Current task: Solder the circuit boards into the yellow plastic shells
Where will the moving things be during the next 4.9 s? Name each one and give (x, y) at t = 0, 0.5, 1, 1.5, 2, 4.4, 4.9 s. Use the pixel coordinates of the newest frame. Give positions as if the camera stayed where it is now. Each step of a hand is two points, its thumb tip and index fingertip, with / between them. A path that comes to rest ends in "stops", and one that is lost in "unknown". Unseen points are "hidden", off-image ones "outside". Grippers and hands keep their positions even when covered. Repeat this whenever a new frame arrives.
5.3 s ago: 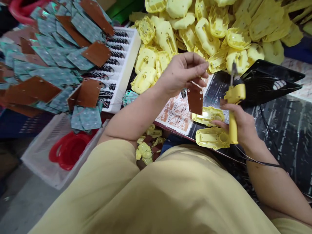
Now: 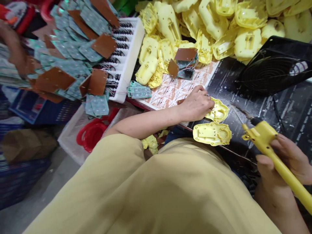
yellow soldering gun: (263, 135) (245, 135) (252, 120) (264, 116) (281, 111) (249, 149) (253, 148)
brown-backed circuit board: (181, 102) (194, 102) stops
brown-backed circuit board: (186, 55) (186, 54) (182, 43) (184, 36) (222, 119) hidden hidden
yellow plastic shell: (216, 110) (218, 99) stops
yellow plastic shell: (212, 134) (212, 134) (213, 124) (213, 124) (210, 126) (217, 119) (216, 119)
left hand: (210, 106)/(206, 111) (180, 71)/(180, 71) (182, 21)/(181, 23) (176, 23)/(188, 30) (221, 109)/(216, 97) (207, 116)/(207, 118) (206, 116)/(207, 119)
right hand: (253, 149)/(269, 136) (222, 148)/(225, 144) (227, 132)/(228, 129) (237, 128)/(237, 120) (228, 123)/(236, 124) (241, 157)/(244, 158) unknown

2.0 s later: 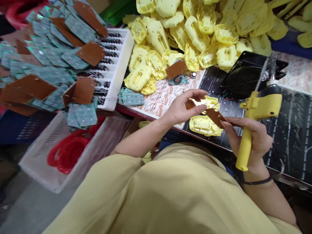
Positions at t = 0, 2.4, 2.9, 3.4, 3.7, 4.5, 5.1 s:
yellow soldering gun: (261, 107) (240, 145) (243, 143) (246, 141) (244, 138) (240, 136) (240, 134)
yellow plastic shell: (206, 126) (210, 121) stops
left hand: (214, 109)/(207, 100) (200, 118)/(200, 120) (200, 118)/(200, 121) (203, 119)/(203, 117) (199, 115)/(203, 117) (201, 116)/(201, 118) (202, 115)/(201, 118)
right hand: (220, 122)/(228, 121) (234, 152)/(237, 153) unknown

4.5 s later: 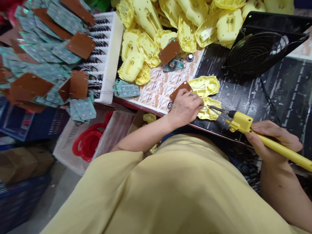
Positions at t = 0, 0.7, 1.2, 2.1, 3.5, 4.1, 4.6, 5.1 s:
yellow soldering gun: (242, 123) (242, 121) (247, 121) (257, 123) (256, 119) (260, 116) (242, 110) (230, 106)
yellow plastic shell: (132, 67) (132, 67) (132, 67) (132, 67) (132, 67) (133, 51) (205, 90) (194, 72)
yellow plastic shell: hidden hidden hidden hidden hidden hidden (209, 104) (208, 111)
left hand: (199, 104)/(200, 106) (200, 102)/(200, 106) (199, 103)/(200, 106) (200, 103)/(199, 107) (140, 121)/(141, 111) (150, 70)/(141, 53) (194, 109)/(215, 97) (193, 75)/(202, 60)

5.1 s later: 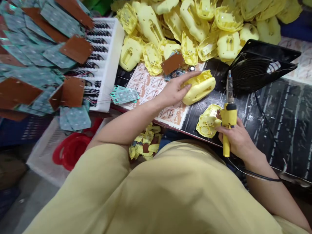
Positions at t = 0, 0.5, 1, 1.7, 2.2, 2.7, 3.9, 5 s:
yellow soldering gun: (229, 118) (244, 129) (267, 133) (261, 140) (223, 114) (243, 113) (234, 119) hidden
brown-backed circuit board: (173, 63) (173, 63) (173, 63) (173, 63) (173, 63) (174, 65) hidden (175, 111)
yellow plastic shell: (199, 88) (206, 91) (196, 82) stops
yellow plastic shell: (209, 121) (215, 112) (211, 120) (217, 109) (208, 103) (206, 100) stops
yellow plastic shell: hidden (224, 128) (243, 130) (232, 146) (205, 124) (207, 124) (208, 123) (209, 122)
left hand: (197, 90)/(205, 75) (202, 92)/(211, 81) (206, 130)/(202, 130) (209, 112)/(214, 97) (199, 102)/(204, 92) (187, 50)/(181, 48) (200, 115)/(203, 118) (200, 118)/(200, 122)
right hand: (219, 130)/(212, 131) (224, 140)/(221, 139) (237, 140)/(239, 137) (233, 157)/(240, 150) (209, 135)/(209, 127) (219, 127)/(220, 122) (216, 133)/(219, 130) unknown

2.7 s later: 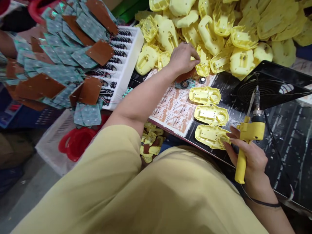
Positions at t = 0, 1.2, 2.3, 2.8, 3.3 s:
yellow soldering gun: (251, 131) (241, 135) hidden hidden (253, 161)
brown-backed circuit board: (185, 74) hidden (181, 119) stops
left hand: (199, 62)/(195, 59) (205, 126)/(208, 129) (205, 129)/(205, 133) stops
right hand: (223, 141)/(226, 137) (221, 147)/(224, 145) unknown

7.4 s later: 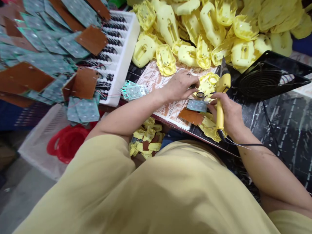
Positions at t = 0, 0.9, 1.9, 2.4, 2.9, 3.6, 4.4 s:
yellow soldering gun: (223, 85) (228, 86) (241, 92) (287, 122) (257, 130) (256, 128) (262, 131)
green and brown circuit board: (197, 105) (205, 107) (214, 105) hidden hidden hidden hidden
yellow plastic shell: (211, 101) (211, 101) (211, 101) (224, 110) stops
left hand: (194, 92)/(196, 90) (192, 104)/(203, 105) (223, 107)/(220, 107) (219, 103)/(218, 105) (211, 103)/(212, 105) (212, 104)/(213, 107) (213, 107)/(213, 110)
right hand: (207, 104)/(207, 98) (210, 104)/(212, 100) (215, 107)/(221, 101) (257, 135)/(262, 131) (253, 138)/(267, 131) (247, 135)/(252, 138) (256, 138)/(278, 129)

